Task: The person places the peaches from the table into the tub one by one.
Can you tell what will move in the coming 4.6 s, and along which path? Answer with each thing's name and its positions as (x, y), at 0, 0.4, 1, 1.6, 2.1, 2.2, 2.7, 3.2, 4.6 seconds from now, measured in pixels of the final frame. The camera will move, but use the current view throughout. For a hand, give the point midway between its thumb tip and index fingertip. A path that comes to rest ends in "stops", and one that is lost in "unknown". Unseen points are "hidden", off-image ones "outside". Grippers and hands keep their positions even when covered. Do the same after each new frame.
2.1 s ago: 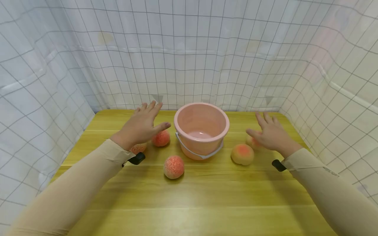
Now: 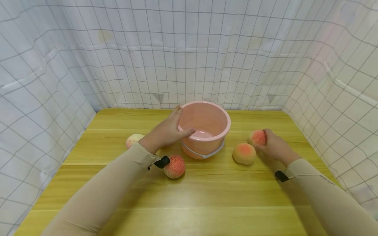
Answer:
red and cream peach: (257, 138) (256, 138) (255, 137) (257, 128) (252, 119) (251, 119) (243, 113) (238, 110) (214, 109)
right hand: (252, 138) (251, 137) (250, 136) (249, 129) (244, 119) (243, 118) (234, 114) (228, 111) (205, 111)

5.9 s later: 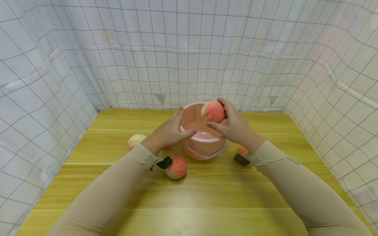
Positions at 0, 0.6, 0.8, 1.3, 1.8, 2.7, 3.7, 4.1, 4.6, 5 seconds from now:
red and cream peach: (213, 112) (210, 124) (209, 128) (206, 137) stops
right hand: (206, 111) (213, 108) (217, 109) (229, 118) (233, 133) (236, 155) stops

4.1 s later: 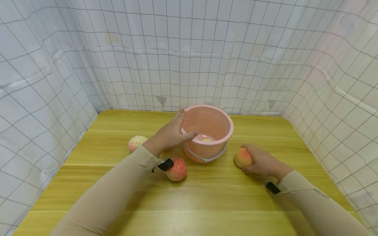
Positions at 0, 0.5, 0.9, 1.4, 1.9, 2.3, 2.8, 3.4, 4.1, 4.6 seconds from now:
yellow-orange peach: (243, 157) (243, 157) (243, 157) (244, 155) (245, 151) (246, 147) (247, 144) (247, 141) (249, 132) (246, 127)
right hand: (235, 158) (236, 158) (236, 158) (236, 154) (239, 150) (238, 146) (238, 144) (238, 141) (239, 133) (236, 128)

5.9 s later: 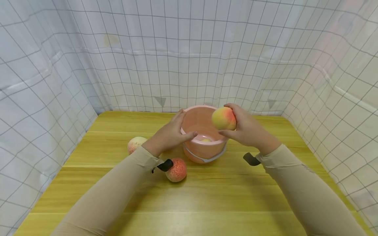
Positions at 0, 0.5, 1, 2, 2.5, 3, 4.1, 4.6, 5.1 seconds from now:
yellow-orange peach: (223, 119) (216, 119) (213, 120) (209, 122) (200, 133) stops
right hand: (214, 121) (207, 121) (204, 121) (203, 120) (206, 117) (209, 117) (213, 120) stops

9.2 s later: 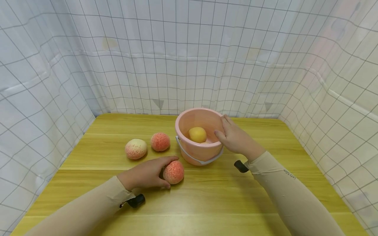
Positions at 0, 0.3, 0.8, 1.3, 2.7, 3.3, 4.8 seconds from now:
red speckled peach: (174, 172) (174, 172) (173, 172) (173, 173) (173, 171) (172, 164) (174, 137)
left hand: (169, 171) (169, 171) (169, 172) (169, 172) (168, 169) (168, 165) (170, 138)

